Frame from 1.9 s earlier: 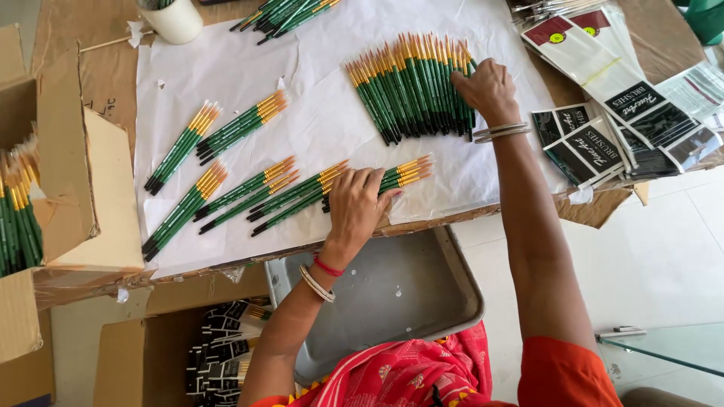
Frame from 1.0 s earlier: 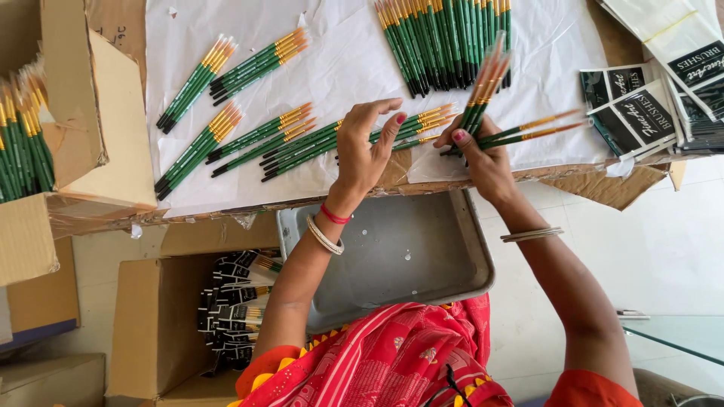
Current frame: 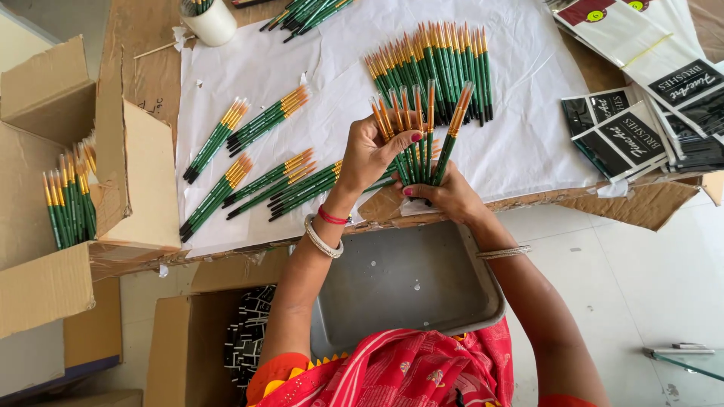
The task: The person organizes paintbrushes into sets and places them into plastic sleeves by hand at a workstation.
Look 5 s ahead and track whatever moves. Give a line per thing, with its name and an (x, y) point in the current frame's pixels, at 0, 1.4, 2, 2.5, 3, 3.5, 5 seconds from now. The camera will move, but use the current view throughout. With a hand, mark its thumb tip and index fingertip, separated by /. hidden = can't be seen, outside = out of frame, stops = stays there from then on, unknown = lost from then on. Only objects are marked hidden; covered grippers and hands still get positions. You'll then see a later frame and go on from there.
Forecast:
set of green paintbrushes: (419, 138) (407, 142) (401, 140) (396, 141) (307, 121) (287, 121) (287, 121)
set of green paintbrushes: hidden hidden hidden (482, 126) (466, 105) (437, 136) (538, 30)
left hand: (417, 136)/(418, 120) (420, 143)/(421, 127) (416, 142)/(420, 131) (422, 153)/(419, 159) (320, 132)/(306, 119) (365, 114)/(369, 108) (405, 193)/(406, 192)
right hand: (406, 192)/(400, 177) (405, 194)/(397, 180) (403, 193)/(404, 185) (442, 153)/(432, 162) (453, 148)/(442, 152) (416, 178)/(409, 171) (531, 38)/(532, 52)

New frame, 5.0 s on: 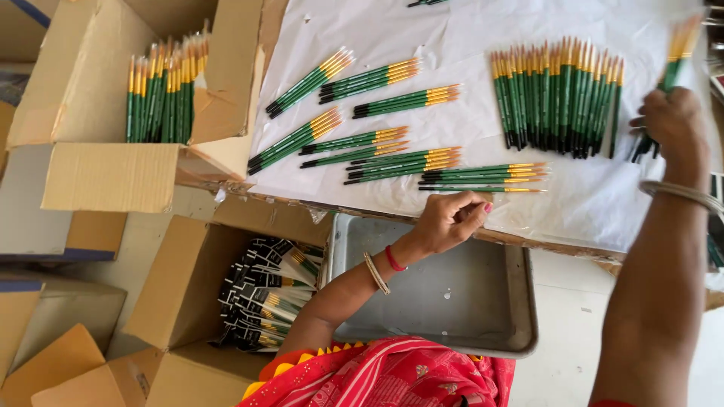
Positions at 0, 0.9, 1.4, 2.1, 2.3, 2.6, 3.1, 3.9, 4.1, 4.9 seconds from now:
set of green paintbrushes: (667, 88) (496, 154) (489, 156) (485, 152) (484, 153) (482, 153) (482, 153) (453, 180) (440, 165) (680, 167)
single green paintbrush: hidden (534, 151) (534, 155) (535, 155) (531, 155) (529, 153) (528, 153) (646, 96) (696, 90) (696, 90)
left hand: (487, 209)/(486, 208) (515, 158)/(517, 146) (503, 155)/(519, 138) (493, 149)/(504, 133) (491, 153)/(501, 138) (495, 155)/(502, 141) (503, 157)/(503, 143) (477, 185)/(472, 185) (470, 170)/(462, 180) (578, 289)/(548, 287)
right hand: (656, 94)/(648, 109) (464, 196)/(457, 190) (461, 198)/(455, 187) (465, 197)/(457, 182) (465, 196)/(460, 182) (463, 197)/(459, 181) (463, 199)/(459, 184) (621, 134)/(635, 125) (620, 150)/(614, 122) (671, 139)/(634, 171)

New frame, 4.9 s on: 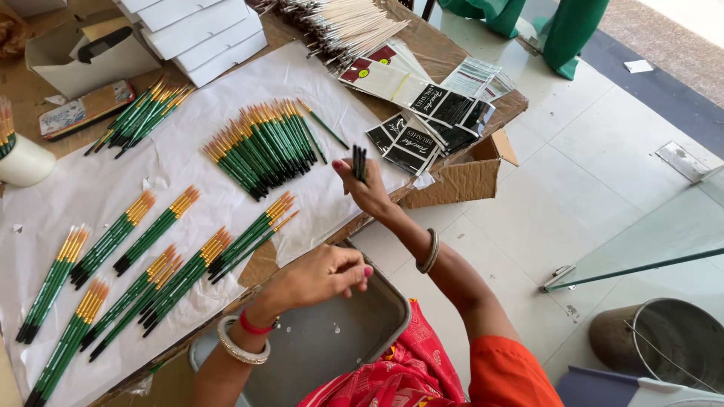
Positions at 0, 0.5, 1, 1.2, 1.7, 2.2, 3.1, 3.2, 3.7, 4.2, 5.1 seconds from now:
set of green paintbrushes: (360, 167) (472, 190) (465, 174) (462, 200) (374, 307) (362, 338) (331, 313) (324, 315) (361, 347) (283, 361) hidden
printed plastic brush sleeve: hidden hidden hidden hidden (347, 308) (327, 354) (294, 387) (292, 391) (292, 371) (251, 382) (328, 376)
printed plastic brush sleeve: (414, 147) (418, 145) (419, 171) (408, 222) (345, 312) (327, 356) (294, 387) (291, 392) (291, 373) (257, 370) outside
left hand: (372, 276)/(364, 290) (408, 122)/(397, 122) (415, 168)/(413, 166) (389, 256)/(396, 236) outside/(359, 395) (312, 396)/(276, 368) (308, 372)/(280, 357) (311, 374)/(292, 364) (295, 374)/(299, 356) (294, 368)/(285, 372) outside
right hand: (338, 161)/(348, 185) (457, 176)/(446, 162) (455, 164)/(438, 172) (426, 206)/(420, 204) (345, 326)/(338, 310) (346, 365)/(340, 360) (297, 328)/(316, 330) (291, 330)/(309, 333) (327, 350)/(324, 360) (259, 346)/(265, 351) (348, 367)/(334, 347)

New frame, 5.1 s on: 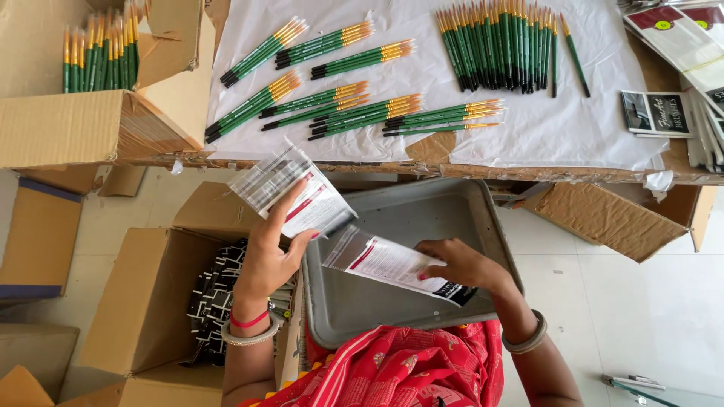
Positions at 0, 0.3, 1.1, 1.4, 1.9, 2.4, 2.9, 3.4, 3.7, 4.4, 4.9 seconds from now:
set of green paintbrushes: (442, 118) (442, 118) (451, 126) (570, 81) (518, 207) (403, 188) (410, 216) hidden hidden hidden hidden
printed plastic brush sleeve: hidden (377, 207) (377, 226) (378, 224) (388, 190) (376, 200) (393, 206) (409, 213) (415, 229) (400, 260) (385, 291)
printed plastic brush sleeve: (296, 194) (370, 205) (376, 229) (381, 226) (381, 194) (377, 189) (394, 192) (401, 199) (378, 232) (379, 226) (373, 238)
left hand: (324, 232)/(309, 185) (396, 236)/(397, 208) (395, 267)/(393, 256) (398, 265)/(395, 254) (383, 229)/(402, 210) (394, 217)/(381, 214) (403, 237)/(387, 224) (406, 223)/(398, 217) (376, 192)/(367, 143) (396, 256)/(396, 226) (401, 286)/(400, 280)
right hand: (419, 274)/(415, 252) (410, 205)/(413, 215) (447, 139)/(450, 118) (536, 76)/(543, 84) (496, 186)/(472, 215) (386, 140)/(368, 128) (399, 251)/(404, 206) (408, 243)/(412, 219) (415, 246)/(410, 238) (413, 215)/(404, 230) (376, 120)/(375, 95)

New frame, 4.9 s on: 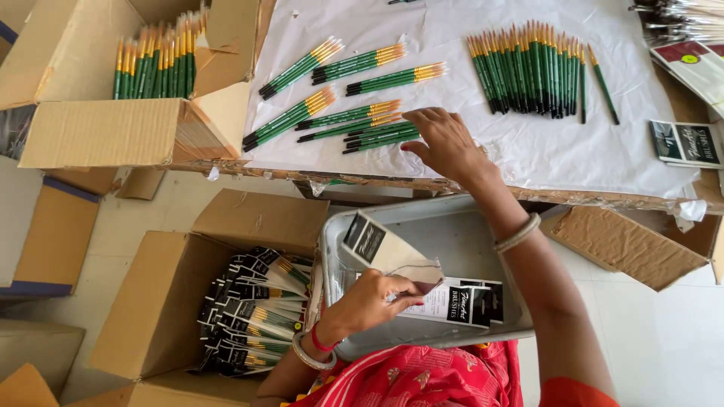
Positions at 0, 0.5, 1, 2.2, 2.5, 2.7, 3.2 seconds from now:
set of green paintbrushes: (390, 135) (385, 145) (543, 164) (420, 205) (407, 218) hidden hidden
printed plastic brush sleeve: (394, 254) (386, 261) (380, 206) (406, 218) (397, 226) (411, 203) (406, 233)
left hand: (421, 304)/(420, 297) (420, 300)/(417, 294) (403, 237)/(401, 223) (415, 226)/(414, 187) (412, 222)/(409, 179) (426, 256)/(426, 205) (419, 251)/(416, 199)
right hand: (404, 140)/(404, 115) (398, 151)/(398, 143) (515, 155)/(494, 194) (446, 169)/(452, 134) (428, 214)/(408, 194) (472, 236)/(471, 197) (415, 251)/(411, 235)

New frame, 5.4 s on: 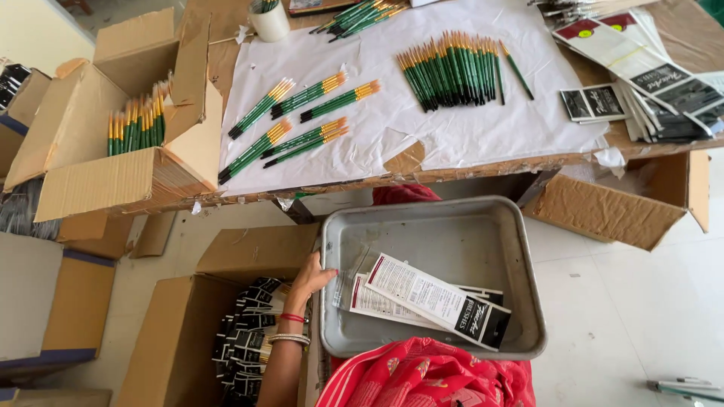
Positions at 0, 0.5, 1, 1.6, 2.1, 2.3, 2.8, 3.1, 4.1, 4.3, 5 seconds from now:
stack of printed plastic sleeves: (593, 103) (593, 103) (593, 103) (593, 103) (593, 103) (605, 93) (604, 99) (621, 95) (436, 196) (388, 228) (361, 233)
gray metal tray: (430, 278) (429, 274) (432, 289) (417, 247) stops
left hand: (335, 269)/(332, 259) (335, 270)/(331, 259) (341, 273)/(322, 254) (467, 219)/(476, 205) (628, 88)/(636, 84) (593, 112)/(583, 93) (595, 126)/(579, 86) (593, 117)/(578, 109) (411, 251)/(385, 207) (394, 245)/(360, 218) (387, 247)/(374, 221)

